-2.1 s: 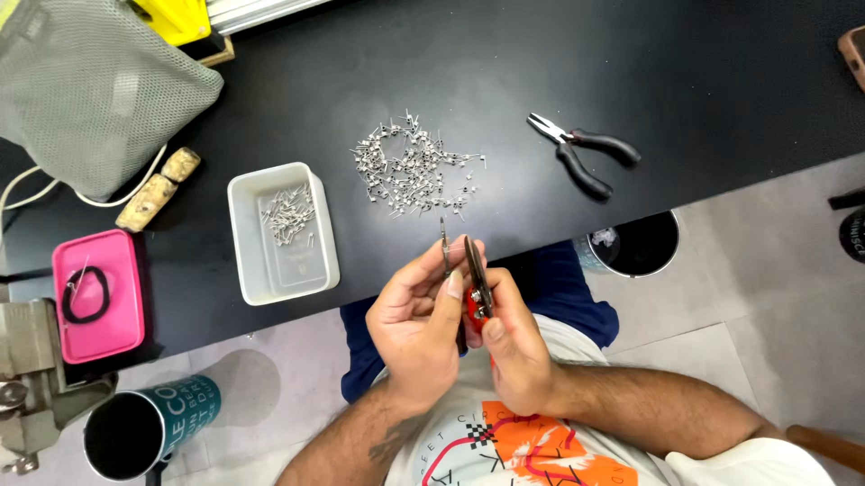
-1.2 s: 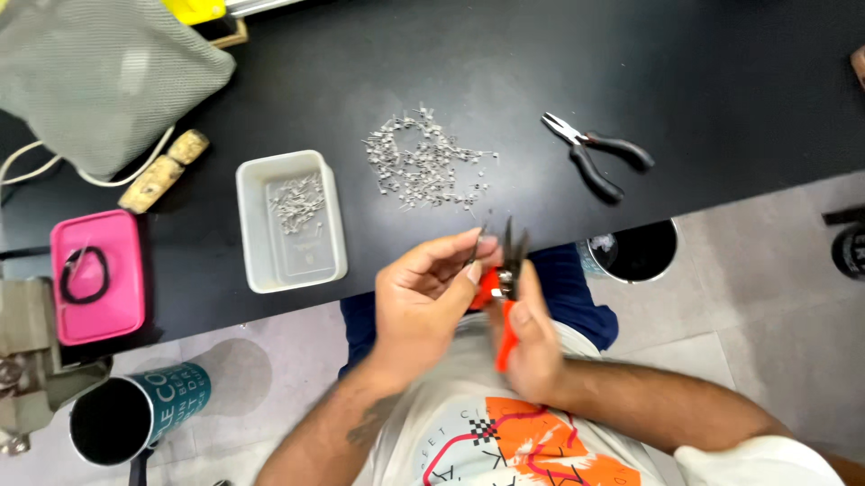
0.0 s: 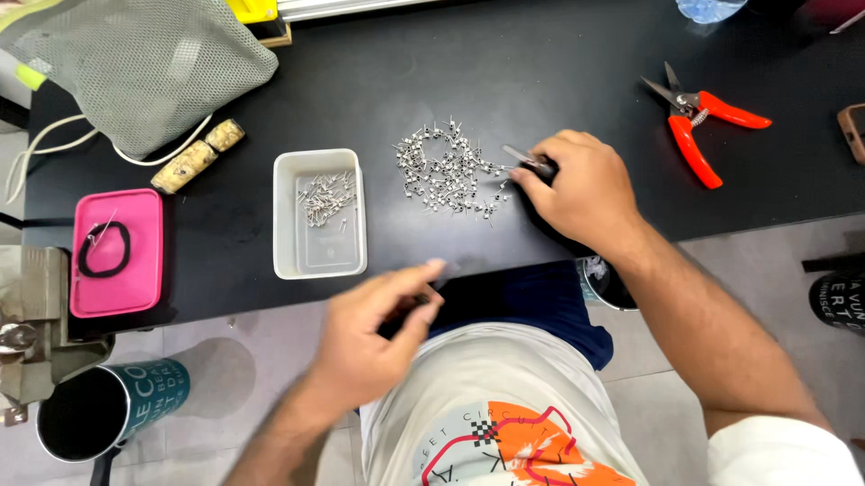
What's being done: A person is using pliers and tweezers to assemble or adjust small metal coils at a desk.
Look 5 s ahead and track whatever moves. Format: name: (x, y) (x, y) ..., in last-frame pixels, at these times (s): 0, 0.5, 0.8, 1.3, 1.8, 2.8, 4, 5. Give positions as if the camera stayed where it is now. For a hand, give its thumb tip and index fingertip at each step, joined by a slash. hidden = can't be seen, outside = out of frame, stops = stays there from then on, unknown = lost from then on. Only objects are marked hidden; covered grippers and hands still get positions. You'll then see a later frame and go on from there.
black-handled needle-nose pliers: (543, 167) (585, 252) (570, 289) (529, 320) (509, 315) (498, 345) (504, 320) (531, 304)
thin dark-handled metal coil tool: (409, 305) (470, 324) (472, 331) (452, 333) (455, 325) (444, 369) (451, 346) (458, 347)
small metal coil: hidden (521, 279) (506, 304) (455, 313) (459, 308) (452, 360) hidden (485, 325)
left hand: (432, 306)/(439, 269) (487, 321)/(500, 298) (487, 325)/(505, 304) (457, 340)/(454, 312) (458, 335)/(462, 308) (461, 345)/(430, 394) (443, 322)/(469, 356) (472, 349)/(488, 328)
right hand: (516, 173)/(530, 165) (527, 278)/(545, 266) (510, 303)/(532, 295) (532, 337)/(510, 336) (497, 313)/(491, 316) (480, 351)/(487, 352) (489, 323)/(484, 325) (492, 316)/(495, 316)

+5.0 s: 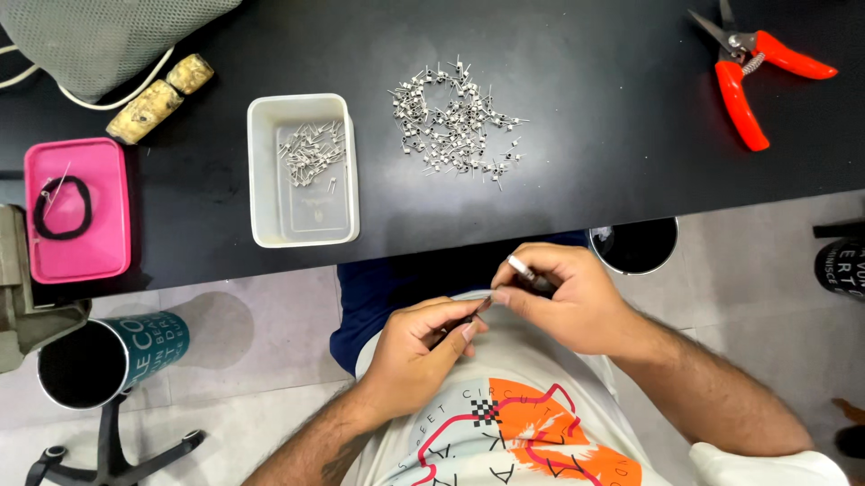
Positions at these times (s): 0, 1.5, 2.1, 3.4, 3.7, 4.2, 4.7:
black-handled needle-nose pliers: (538, 279) (501, 299) (520, 303) (525, 338) (540, 313) (533, 335) (532, 336)
thin dark-handled metal coil tool: (457, 323) (443, 286) (468, 323) (483, 373) (483, 366) (480, 360) (478, 367)
small metal coil: (487, 301) (447, 290) (475, 323) (487, 367) (487, 365) (487, 358) (483, 365)
left hand: (472, 326)/(489, 304) (432, 276)/(448, 325) (473, 334)/(462, 320) (482, 380)/(475, 370) (485, 369)/(475, 365) (487, 363)/(477, 360) (484, 369)/(484, 352)
right hand: (495, 291)/(498, 291) (479, 294)/(485, 300) (513, 316)/(519, 294) (517, 359)/(517, 331) (532, 328)/(532, 304) (522, 353)/(528, 328) (526, 358)/(524, 327)

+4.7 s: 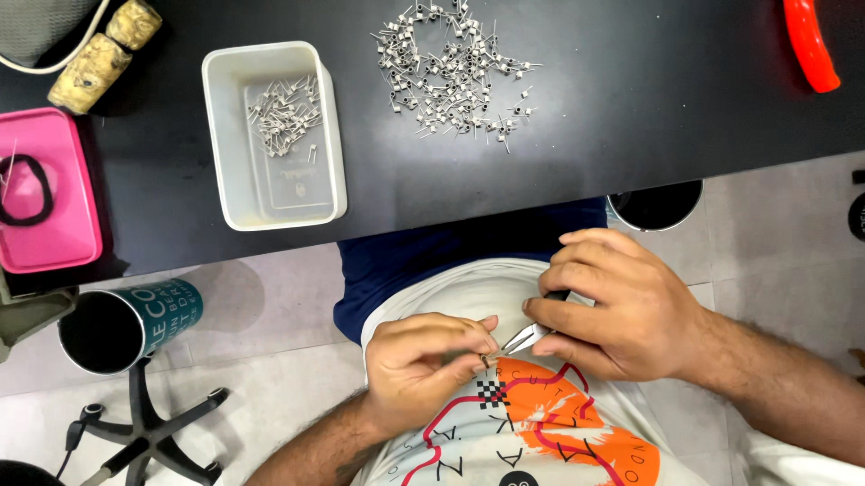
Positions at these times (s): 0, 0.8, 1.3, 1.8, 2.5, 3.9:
left hand: (488, 360)/(488, 341) (484, 356)/(482, 340) (489, 370)/(478, 366) (484, 362)/(477, 358) (485, 358)/(481, 356) (484, 349)/(481, 345)
right hand: (534, 352)/(532, 314) (529, 339)/(532, 305) (515, 360)/(525, 322) (517, 357)/(523, 305) (527, 347)/(533, 309) (521, 339)/(531, 304)

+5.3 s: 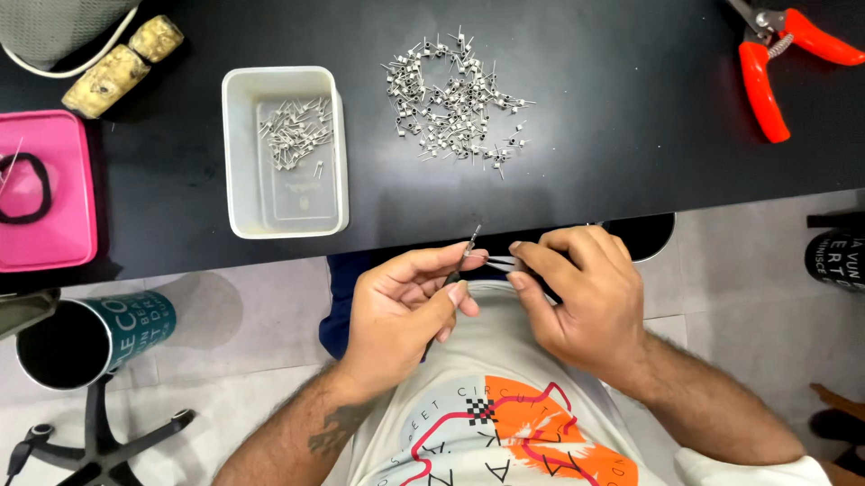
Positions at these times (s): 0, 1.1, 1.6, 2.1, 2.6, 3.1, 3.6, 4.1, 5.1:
black-handled needle-nose pliers: (526, 269) (518, 268) (514, 269) (514, 269) (519, 285) (531, 327) (522, 324) (520, 326) (527, 274)
thin dark-handled metal coil tool: (457, 269) (463, 273) (449, 259) (463, 272) (455, 286) (467, 349) (470, 353) (464, 349) (458, 271)
small metal coil: (468, 252) (472, 258) (455, 241) (473, 258) (471, 270) (471, 349) (471, 349) (466, 343) (465, 258)
left hand: (463, 288)/(466, 245) (467, 293)/(467, 254) (458, 274)/(454, 238) (467, 289)/(470, 256) (469, 301)/(462, 270) (471, 346)/(469, 340) (471, 354)/(466, 346) (466, 343)/(459, 343) (461, 296)/(465, 259)
right hand: (513, 269)/(519, 254) (505, 273)/(512, 250) (491, 274)/(506, 251) (497, 272)/(511, 252) (500, 290)/(509, 263) (525, 336)/(518, 314) (513, 342)/(514, 309) (506, 338)/(519, 303) (520, 278)/(517, 260)

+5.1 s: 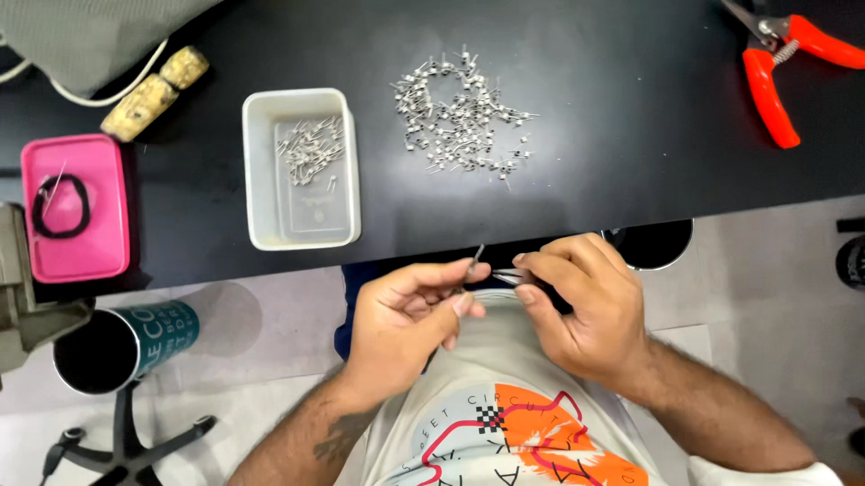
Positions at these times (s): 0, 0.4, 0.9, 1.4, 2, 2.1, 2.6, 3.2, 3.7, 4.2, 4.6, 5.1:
black-handled needle-nose pliers: (532, 281) (522, 274) (515, 280) (510, 277) (515, 272) (513, 276) (514, 279) (509, 285) (519, 311) (495, 306) (493, 280) (498, 284)
thin dark-handled metal coil tool: (465, 278) (462, 278) (460, 284) (461, 276) (458, 270) (465, 276) (456, 274) (460, 276) (432, 291) (440, 303) (445, 278) (444, 284)
small metal coil: (472, 266) (470, 266) (472, 268) (467, 265) (464, 255) (472, 264) (463, 259) (465, 266) (442, 285) (454, 296) (453, 266) (457, 268)
left hand: (468, 303)/(472, 267) (467, 298)/(468, 262) (469, 294)/(466, 265) (466, 292)/(467, 262) (464, 285)/(463, 255) (471, 294)/(472, 264) (460, 291)/(461, 259) (464, 292)/(465, 261) (424, 316)/(440, 281) (441, 324)/(459, 291) (446, 299)/(453, 263) (451, 299)/(454, 266)
right hand: (525, 285)/(523, 267) (508, 276)/(514, 260) (504, 287)/(513, 259) (501, 281)/(506, 253) (501, 276)/(512, 252) (502, 280)/(510, 256) (503, 284)/(509, 259) (493, 289)/(503, 263) (489, 315)/(488, 307) (457, 309)/(463, 302) (480, 282)/(485, 267) (485, 288)/(494, 264)

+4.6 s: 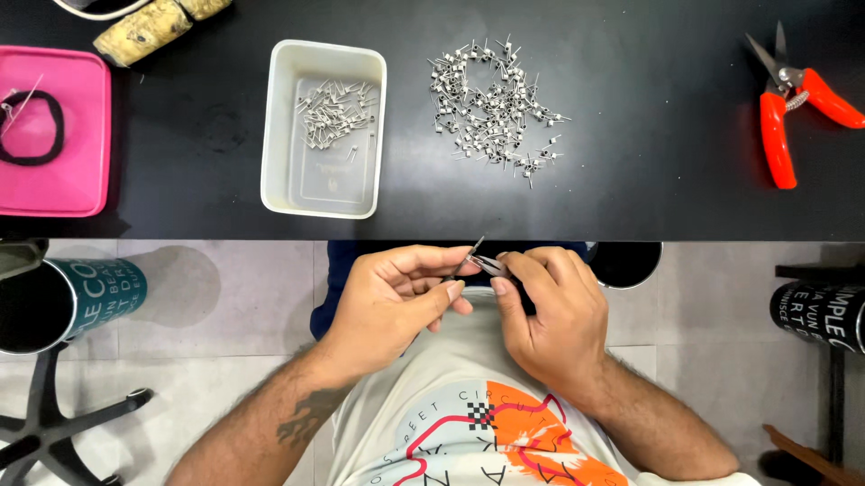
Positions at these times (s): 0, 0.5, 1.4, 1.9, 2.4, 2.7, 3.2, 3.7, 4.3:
black-handled needle-nose pliers: (511, 275) (513, 280) (520, 274) (527, 311) (545, 298) (551, 337) (543, 319) stops
thin dark-handled metal coil tool: (459, 267) (458, 274) (470, 259) (469, 287) (433, 308) (480, 343) (485, 339) (476, 338) (482, 328)
small metal coil: (470, 257) (473, 259) (479, 246) (486, 278) (485, 315) (485, 342) (490, 335) (482, 333) (487, 324)
left hand: (459, 289)/(470, 253) (463, 290)/(471, 257) (475, 276)/(476, 242) (468, 308)/(481, 276) (477, 315)/(473, 302) (480, 343)/(479, 338) (486, 337)/(485, 332) (478, 331)/(474, 335) (481, 321)/(475, 328)
right hand: (499, 276)/(502, 262) (500, 283)/(511, 260) (491, 279)/(512, 254) (488, 285)/(489, 285) (538, 317)/(520, 307) (553, 347)/(535, 325) (536, 335)/(535, 304) (524, 334)/(540, 302) (531, 329)/(539, 298)

